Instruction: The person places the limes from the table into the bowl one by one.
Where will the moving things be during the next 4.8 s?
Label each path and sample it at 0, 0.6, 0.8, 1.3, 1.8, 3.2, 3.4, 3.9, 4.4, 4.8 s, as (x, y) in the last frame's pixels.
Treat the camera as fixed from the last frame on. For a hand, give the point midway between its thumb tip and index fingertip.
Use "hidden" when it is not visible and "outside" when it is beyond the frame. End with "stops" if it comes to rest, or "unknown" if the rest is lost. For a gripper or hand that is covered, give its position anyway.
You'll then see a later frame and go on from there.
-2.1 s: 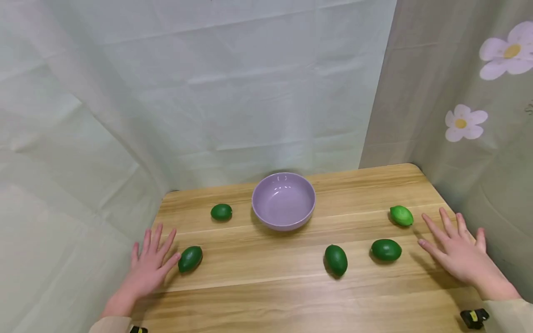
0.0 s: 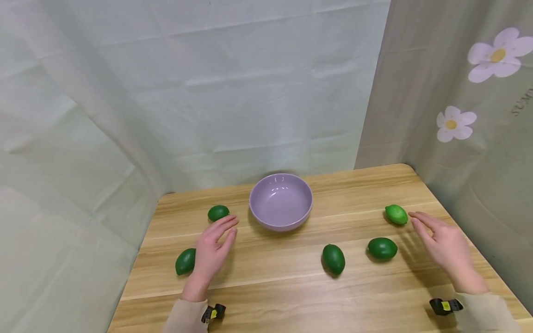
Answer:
left hand: (227, 226) (260, 218) (262, 219) (264, 227) stops
right hand: (405, 218) (404, 222) (403, 223) (403, 222) (403, 221) (399, 221) (395, 225) (376, 243) (371, 249) (368, 249)

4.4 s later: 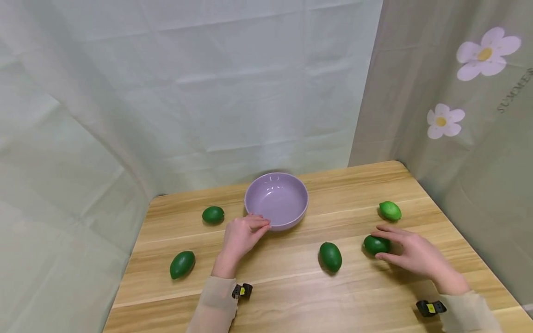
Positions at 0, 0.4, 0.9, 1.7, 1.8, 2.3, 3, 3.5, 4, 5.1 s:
dark green lime: (377, 245) (377, 245) (376, 244) (374, 237) (373, 234) (349, 215) (318, 200) (299, 198) (292, 196) (285, 199)
right hand: (367, 246) (365, 246) (366, 246) (361, 237) (359, 233) (337, 215) (305, 201) (285, 198) (278, 196) (271, 199)

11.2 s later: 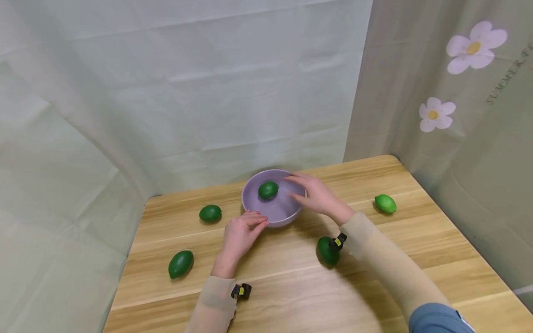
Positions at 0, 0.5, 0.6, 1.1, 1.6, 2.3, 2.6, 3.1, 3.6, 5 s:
right hand: (278, 187) (294, 193) (297, 194) (311, 197) (322, 203) (337, 218) (339, 225) (338, 236) (327, 248) (318, 259)

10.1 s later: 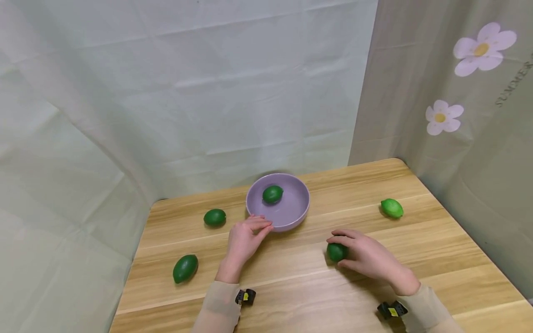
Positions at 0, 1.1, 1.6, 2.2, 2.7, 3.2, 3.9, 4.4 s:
dark green lime: (337, 250) (342, 245) (342, 243) (341, 243) (341, 241) (342, 237) stops
right hand: (324, 255) (328, 249) (328, 248) (328, 247) (329, 245) (329, 242) stops

